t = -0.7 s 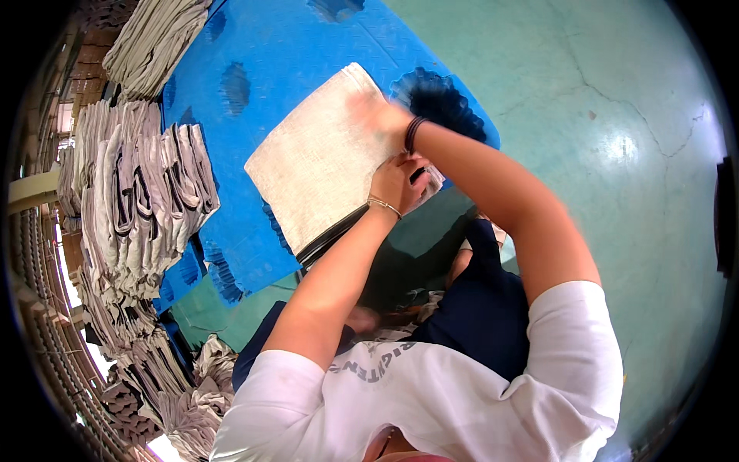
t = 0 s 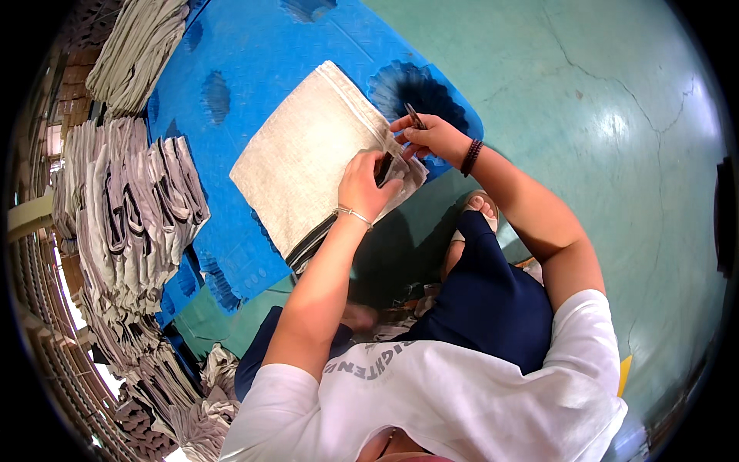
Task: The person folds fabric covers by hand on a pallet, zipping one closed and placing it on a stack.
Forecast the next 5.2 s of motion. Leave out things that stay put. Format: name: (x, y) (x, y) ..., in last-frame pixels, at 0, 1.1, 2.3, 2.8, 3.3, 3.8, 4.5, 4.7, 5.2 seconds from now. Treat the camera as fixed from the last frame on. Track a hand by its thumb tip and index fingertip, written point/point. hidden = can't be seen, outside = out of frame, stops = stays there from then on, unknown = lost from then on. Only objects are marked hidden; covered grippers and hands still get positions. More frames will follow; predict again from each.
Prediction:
small metal thread snips: (415, 118) (420, 135) (384, 138) (387, 147) (406, 133) (387, 140) (389, 140) (399, 122) (382, 129)
left hand: (392, 182)/(381, 158) (383, 178)/(380, 168) (374, 155)/(380, 148) (376, 148)/(383, 148) (367, 147)/(376, 149) (364, 150)/(373, 151) (367, 150)/(373, 154) (375, 152)/(380, 153) (404, 189)/(405, 167)
right hand: (406, 133)/(396, 131) (419, 142)/(414, 133) (380, 153)/(388, 137) (389, 154)/(393, 146) (414, 142)/(407, 125) (399, 144)/(385, 136) (397, 148)/(390, 136) (402, 134)/(402, 120) (384, 137)/(371, 126)

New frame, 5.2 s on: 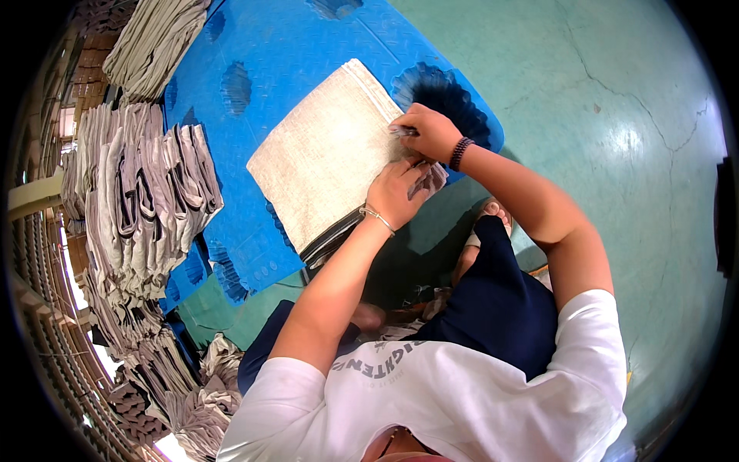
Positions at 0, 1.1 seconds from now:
small metal thread snips: (404, 131) (426, 136)
left hand: (423, 191)/(425, 170) (300, 223)/(273, 226)
right hand: (405, 138)/(394, 127) (411, 152)/(421, 125)

